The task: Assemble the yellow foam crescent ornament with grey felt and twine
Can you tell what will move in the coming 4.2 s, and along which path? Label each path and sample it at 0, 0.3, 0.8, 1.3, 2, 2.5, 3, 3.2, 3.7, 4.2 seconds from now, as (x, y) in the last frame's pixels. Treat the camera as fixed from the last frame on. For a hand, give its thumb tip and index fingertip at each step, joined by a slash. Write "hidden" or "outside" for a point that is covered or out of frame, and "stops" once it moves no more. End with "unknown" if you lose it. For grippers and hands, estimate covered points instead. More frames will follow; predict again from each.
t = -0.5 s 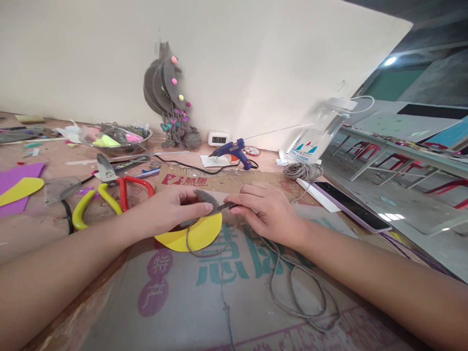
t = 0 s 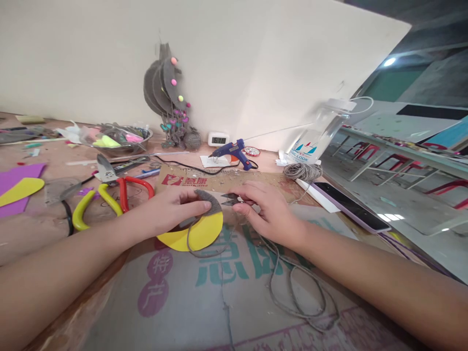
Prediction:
small thread snips: (234, 199) (235, 206) (239, 201) (239, 194) (232, 202) (230, 204) (231, 202) (231, 203) (240, 204) (237, 209)
left hand: (213, 206)/(210, 214) (216, 212)/(214, 218) (218, 212)/(213, 220) (215, 208)/(208, 219) (215, 209)/(210, 219) (215, 211)/(207, 220) (215, 209)/(209, 218) (214, 209)/(206, 220) (215, 204)/(204, 216) (214, 207)/(197, 219)
right hand: (233, 208)/(229, 195) (217, 213)/(221, 216) (222, 203)/(222, 209) (234, 199)/(227, 190) (232, 207)/(226, 201) (231, 207)/(225, 201) (232, 207)/(227, 200) (232, 207)/(225, 201) (224, 215)/(225, 203) (220, 212)/(224, 219)

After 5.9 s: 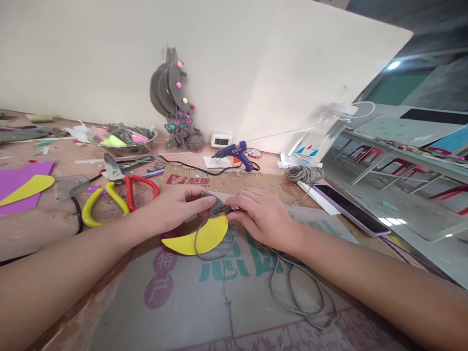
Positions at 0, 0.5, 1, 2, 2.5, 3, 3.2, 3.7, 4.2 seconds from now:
yellow foam crescent with grey wrapped tip: (207, 234) (210, 229) (212, 227) (207, 209) (212, 183) (206, 163) (204, 157) (189, 147) (194, 144)
small thread snips: (229, 209) (236, 197) (253, 183) (199, 160) (187, 160) (174, 161) (169, 161) stops
blue hot glue gun: (235, 151) (235, 151) (235, 151) (235, 151) (235, 151) (235, 151) (235, 151) (235, 152) (275, 127)
length of grey twine: (288, 277) (288, 277) (288, 277) (288, 277) (309, 297) (304, 264) stops
left hand: (217, 199)/(214, 211) (218, 194)/(209, 211) (216, 194)/(207, 211) (207, 172)/(204, 190) (222, 129)/(206, 152) unknown
right hand: (229, 213)/(228, 207) (232, 204)/(227, 195) (254, 191)/(243, 181) (204, 165)/(199, 157) (244, 196)/(235, 211) (250, 186)/(242, 197) (266, 164)/(263, 161) (236, 160)/(240, 154) (261, 130)/(253, 138)

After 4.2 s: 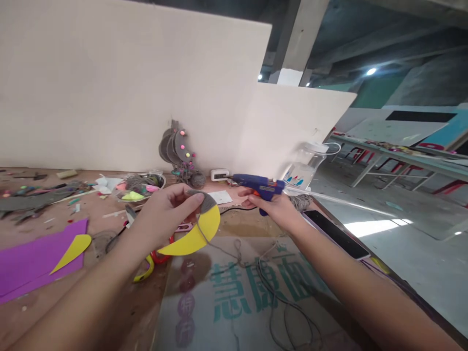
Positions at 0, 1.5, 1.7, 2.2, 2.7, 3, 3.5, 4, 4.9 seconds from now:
yellow foam crescent with grey wrapped tip: (202, 229) (210, 250) (211, 250) (210, 251) (210, 251) (209, 249) (210, 248) (208, 247) (206, 246)
blue hot glue gun: (258, 185) (264, 244) (264, 243) (265, 243) (264, 244) (265, 241) (267, 240) (268, 237) (268, 234)
left hand: (205, 195)/(196, 208) (219, 213)/(210, 225) (218, 213)/(210, 226) (217, 215)/(209, 227) (218, 214)/(210, 227) (217, 212)/(210, 225) (217, 211)/(211, 224) (217, 210)/(212, 222) (215, 209)/(211, 219)
right hand: (247, 195)/(243, 194) (247, 254)/(261, 254) (247, 254)/(261, 253) (247, 253)/(259, 253) (247, 254)/(260, 253) (248, 251)/(259, 250) (249, 248)/(258, 247) (249, 245)/(260, 244) (251, 241)/(265, 243)

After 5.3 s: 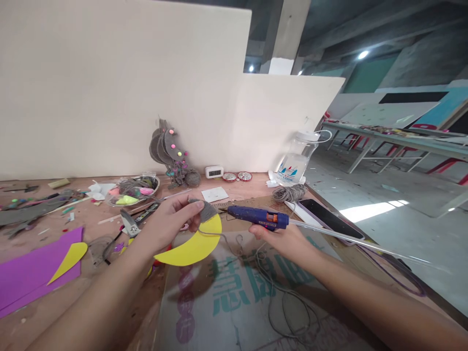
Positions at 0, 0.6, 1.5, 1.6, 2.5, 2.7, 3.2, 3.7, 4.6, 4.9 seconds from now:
yellow foam crescent with grey wrapped tip: (202, 241) (202, 240) (201, 240) (201, 240) (204, 239) (204, 240) (204, 240) (203, 240) (207, 267) (208, 271)
blue hot glue gun: (260, 217) (267, 223) (264, 221) (265, 218) (268, 222) (268, 222) (268, 222) (267, 221) (233, 178) (231, 181)
left hand: (204, 203)/(200, 214) (204, 202)/(199, 212) (205, 201)/(200, 212) (204, 201)/(199, 211) (204, 202)/(201, 212) (205, 201)/(201, 211) (205, 202)/(201, 212) (205, 201)/(202, 211) (207, 237)/(201, 248) (208, 240)/(201, 250)
right hand: (250, 226)/(257, 232) (252, 231)/(261, 234) (252, 229)/(259, 232) (253, 227)/(260, 233) (254, 231)/(262, 234) (253, 230)/(261, 233) (254, 231)/(262, 233) (253, 229)/(255, 230) (232, 185)/(234, 184) unknown

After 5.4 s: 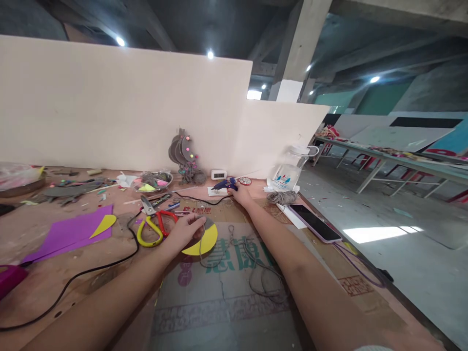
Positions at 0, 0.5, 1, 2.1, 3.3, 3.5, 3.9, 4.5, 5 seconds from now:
yellow foam crescent with grey wrapped tip: (207, 239) (206, 242) (192, 242) (194, 242) (191, 257) (192, 258) (194, 260) (197, 248) (205, 251)
length of grey twine: (260, 271) (260, 271) (210, 238) (206, 249) (213, 234) (213, 234) (213, 233) (222, 221) (216, 226)
left hand: (209, 217)/(202, 226) (204, 219)/(199, 228) (192, 220)/(187, 228) (192, 220)/(189, 228) (197, 233)/(192, 244) (198, 235)/(192, 244) (199, 235)/(194, 245) (196, 225)/(192, 237) (200, 231)/(201, 227)

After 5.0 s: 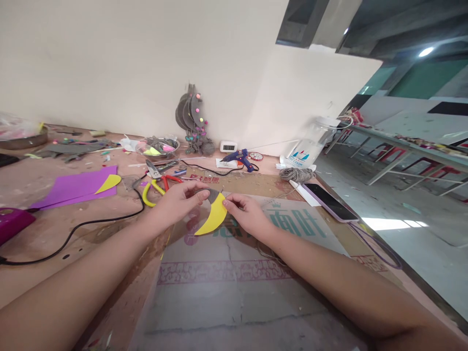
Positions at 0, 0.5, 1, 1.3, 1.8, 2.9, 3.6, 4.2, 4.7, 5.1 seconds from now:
yellow foam crescent with grey wrapped tip: (214, 214) (218, 222) (219, 223) (218, 214) (217, 212) (216, 209) (215, 211) (214, 212) (221, 202) (237, 183)
length of grey twine: (224, 196) (224, 199) (224, 198) (227, 194) (226, 195) (226, 192) (224, 193) (223, 193) (249, 219) (273, 244)
left hand: (210, 193)/(210, 192) (213, 199)/(210, 204) (214, 201)/(211, 207) (210, 195)/(207, 202) (209, 193)/(204, 200) (207, 188)/(204, 196) (209, 189)/(207, 194) (207, 188)/(203, 196) (213, 178)/(211, 186) (221, 168)/(223, 186)
right hand: (223, 202)/(222, 210) (221, 203)/(218, 203) (223, 199)/(224, 212) (230, 192)/(224, 200) (227, 194)/(229, 208) (225, 193)/(227, 208) (224, 198)/(223, 206) (221, 198)/(222, 207) (226, 195)/(227, 198) (243, 186)/(244, 188)

